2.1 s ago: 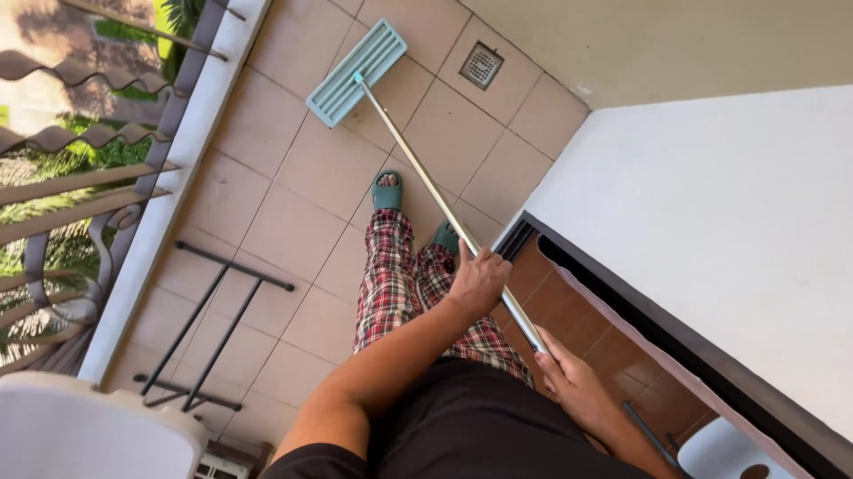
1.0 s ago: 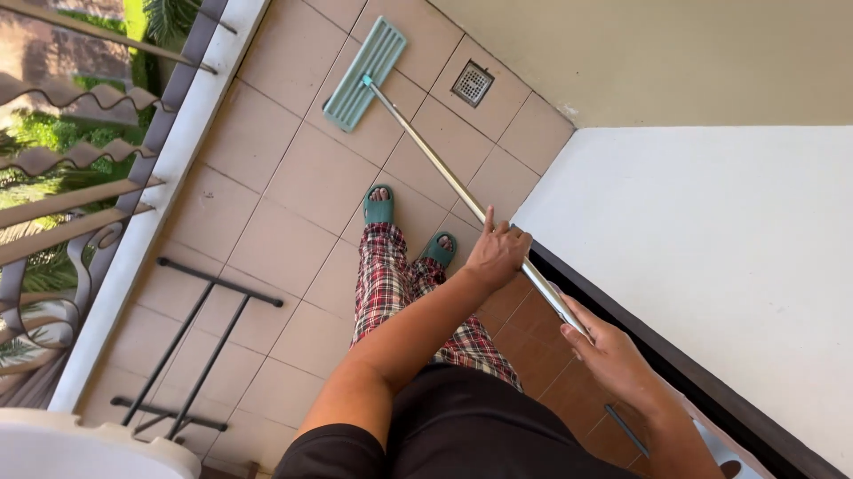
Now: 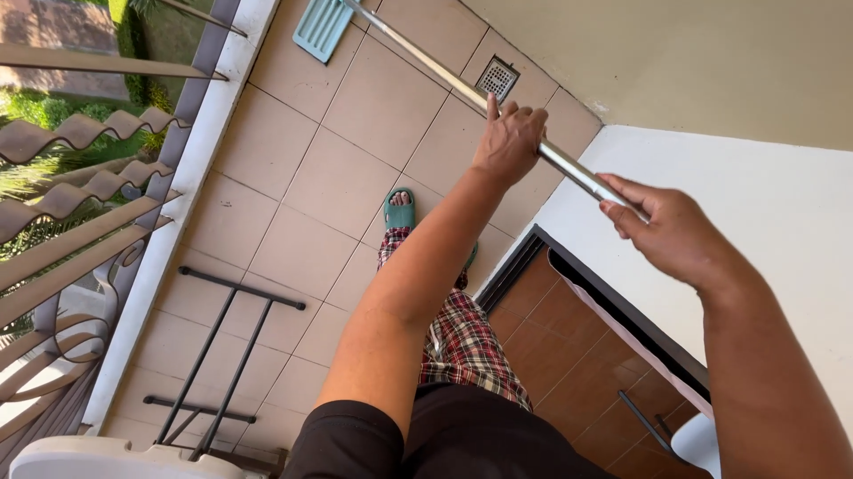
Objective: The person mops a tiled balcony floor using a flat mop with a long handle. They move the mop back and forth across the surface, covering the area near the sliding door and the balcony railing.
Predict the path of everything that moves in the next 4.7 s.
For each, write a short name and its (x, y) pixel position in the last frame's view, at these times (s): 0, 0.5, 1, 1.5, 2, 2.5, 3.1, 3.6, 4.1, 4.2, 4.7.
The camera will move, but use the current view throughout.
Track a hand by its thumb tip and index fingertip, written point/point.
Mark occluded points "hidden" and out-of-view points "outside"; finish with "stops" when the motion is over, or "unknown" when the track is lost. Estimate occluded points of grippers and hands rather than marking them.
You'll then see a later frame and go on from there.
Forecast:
teal flat mop with long metal handle: (446, 77) (404, 84) (338, 184) (355, 281) (310, 393) (262, 386) (268, 338) (297, 254) (377, 288) (390, 295) (373, 245)
left hand: (538, 133)/(534, 140) (493, 153)/(494, 157) (445, 264)/(441, 260) (441, 318)/(442, 312) (407, 381)/(408, 378) (344, 382)/(330, 372) (357, 339)/(355, 342) (383, 293)/(387, 290) (434, 375)/(442, 373) (450, 383)/(456, 377) (431, 304)/(439, 286)
right hand: (606, 206)/(596, 176) (542, 230)/(540, 194) (484, 345)/(483, 307) (478, 424)/(472, 388) outside outside/(362, 459) (388, 443)/(372, 426) (421, 389)/(404, 372) (501, 460)/(486, 436) (508, 477)/(505, 448) (461, 432)/(467, 392)

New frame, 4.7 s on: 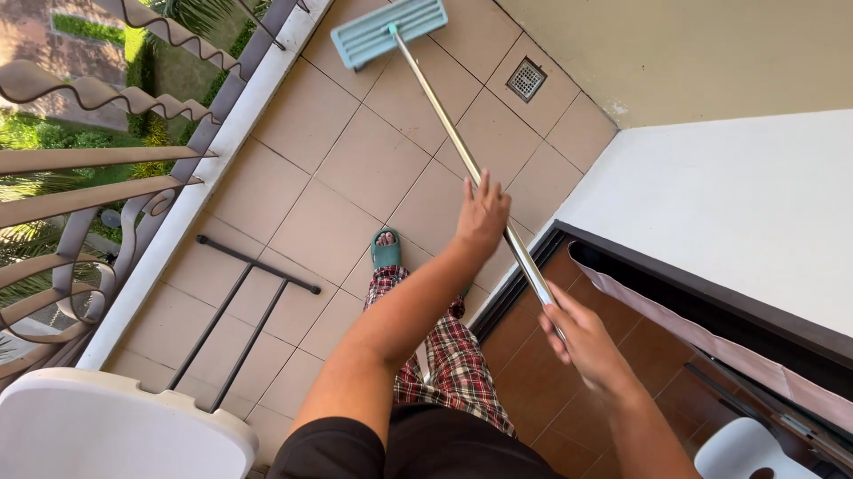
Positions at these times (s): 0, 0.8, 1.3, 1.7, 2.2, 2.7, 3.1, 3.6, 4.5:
teal flat mop with long metal handle: (453, 136) (501, 262) (516, 166) (489, 174) (531, 279) (508, 323) (386, 337) (322, 323) (331, 253)
left hand: (494, 220)/(502, 203) (550, 351)/(552, 339) (529, 234)/(539, 217) (502, 237)/(511, 220) (585, 375)/(585, 358) (592, 383)/(588, 381) (451, 318)/(444, 316) (339, 280)/(326, 287) (391, 205)/(394, 208)
right hand: (551, 308)/(547, 281) (614, 454)/(609, 418) (581, 327)/(575, 299) (539, 313)/(535, 291) (637, 470)/(631, 436) outside/(678, 450) (557, 399)/(530, 369) (377, 381)/(352, 349) (468, 286)/(466, 302)

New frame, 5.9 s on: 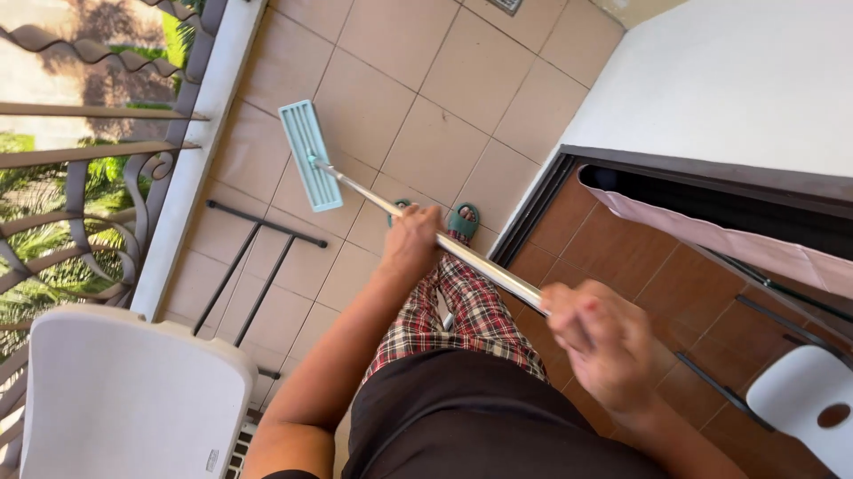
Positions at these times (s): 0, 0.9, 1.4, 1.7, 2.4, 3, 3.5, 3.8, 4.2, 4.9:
teal flat mop with long metal handle: (393, 210) (462, 54) (410, 93) (410, 153) (371, 106) (458, 138) (433, 46) (480, 84) (506, 77) (541, 178)
left hand: (437, 248)/(437, 230) (497, 110)/(521, 95) (477, 155)/(486, 128) (456, 195)/(468, 177) (418, 177)/(433, 160) (502, 222)/(522, 204) (458, 121)/(474, 109) (507, 193)/(524, 191) (517, 175)/(527, 166) (506, 276)/(528, 283)
right hand: (589, 302)/(559, 336) (697, 192)/(666, 225) (690, 259)/(661, 291) (561, 279)/(540, 271) (457, 247)/(464, 221) (555, 322)/(557, 292) (493, 160)/(499, 154) (546, 247)/(546, 232) (530, 222)/(531, 210) (511, 357)/(508, 344)

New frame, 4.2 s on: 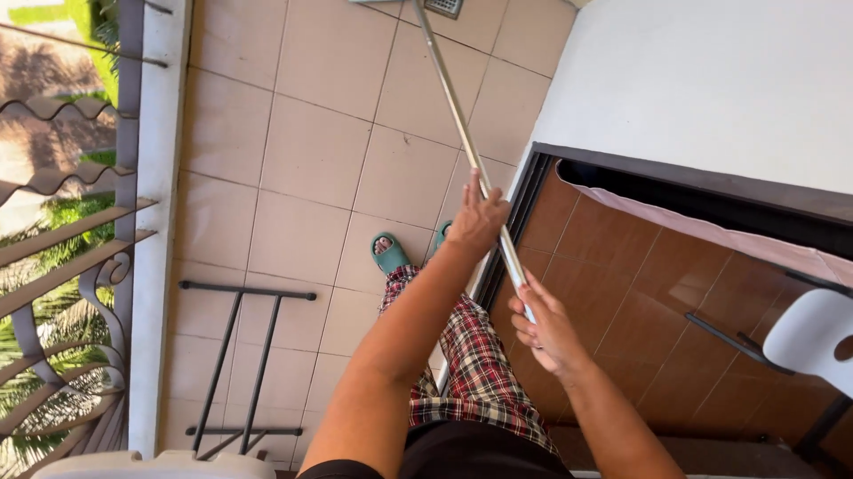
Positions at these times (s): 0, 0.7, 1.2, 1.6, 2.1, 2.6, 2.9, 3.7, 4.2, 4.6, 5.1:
teal flat mop with long metal handle: (462, 130) (524, 218) (544, 184) (528, 235) (551, 183) (532, 154) (453, 122) (529, 139) (538, 234) (552, 198) (537, 219)
left hand: (498, 227)/(506, 214) (510, 336)/(534, 336) (513, 275)/(530, 272) (511, 359)/(523, 351) (521, 267)/(531, 262) (506, 239)/(509, 233) (448, 223)/(447, 212) (518, 233)/(521, 229) (540, 364)/(547, 354) (546, 302)/(557, 294) (528, 331)/(540, 328)
right hand: (524, 295)/(522, 270) (534, 425)/(527, 405) (539, 344)/(528, 328) (532, 430)/(529, 407) (549, 331)/(537, 318) (534, 305)/(523, 292) (469, 287)/(462, 273) (553, 301)/(538, 285) (573, 438)/(553, 425) (579, 375)/(556, 365) (567, 413)/(546, 396)

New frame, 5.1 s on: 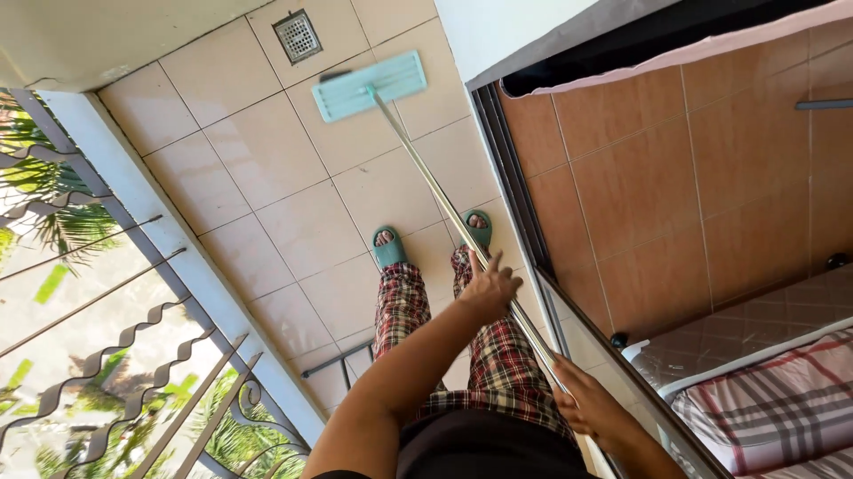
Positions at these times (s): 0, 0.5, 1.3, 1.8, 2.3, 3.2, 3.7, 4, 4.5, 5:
teal flat mop with long metal handle: (441, 197) (441, 254) (411, 238) (433, 264) (470, 263) (431, 229) (426, 112) (458, 184) (444, 126) (393, 103)
left hand: (505, 296)/(520, 284) (526, 330)/(533, 326) (474, 276)/(469, 265) (532, 379)/(531, 366) (536, 360)/(562, 352) (488, 341)/(503, 324) (475, 186)/(490, 171) (513, 298)/(538, 268) (489, 232)/(509, 200) (453, 200)/(458, 195)
right hand: (556, 365)/(549, 350) outside/(654, 444) (508, 425)/(520, 365) unknown

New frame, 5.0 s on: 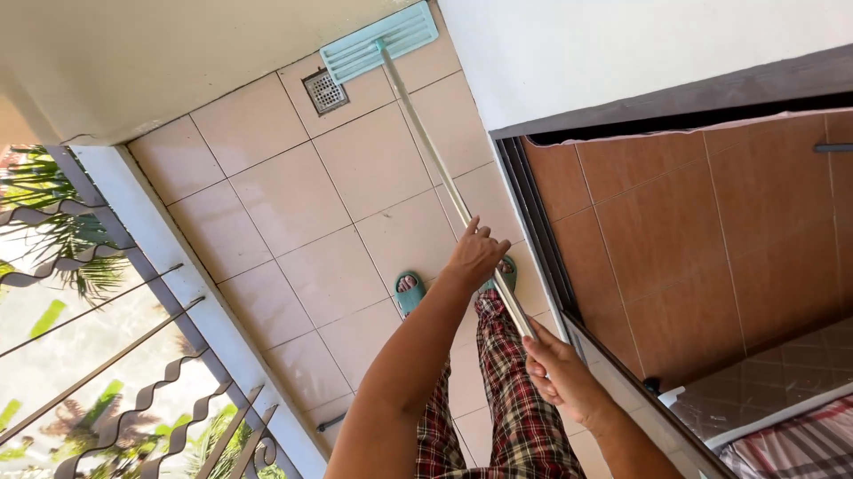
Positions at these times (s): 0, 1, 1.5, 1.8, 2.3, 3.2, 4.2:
teal flat mop with long metal handle: (440, 165) (313, 233) (415, 287) (452, 256) (451, 192) (304, 238) (301, 246)
left hand: (496, 258)/(501, 252) (375, 297)/(391, 294) (509, 366)/(522, 353) (537, 350)/(553, 333) (505, 278)/(505, 266) (366, 303)/(381, 298) (392, 273)/(395, 260)
right hand: (529, 345)/(526, 318) (414, 381)/(422, 349) (574, 442)/(572, 411) (606, 441)/(600, 409) (530, 369)/(529, 342) (407, 383)/(409, 353) (439, 346)/(432, 315)

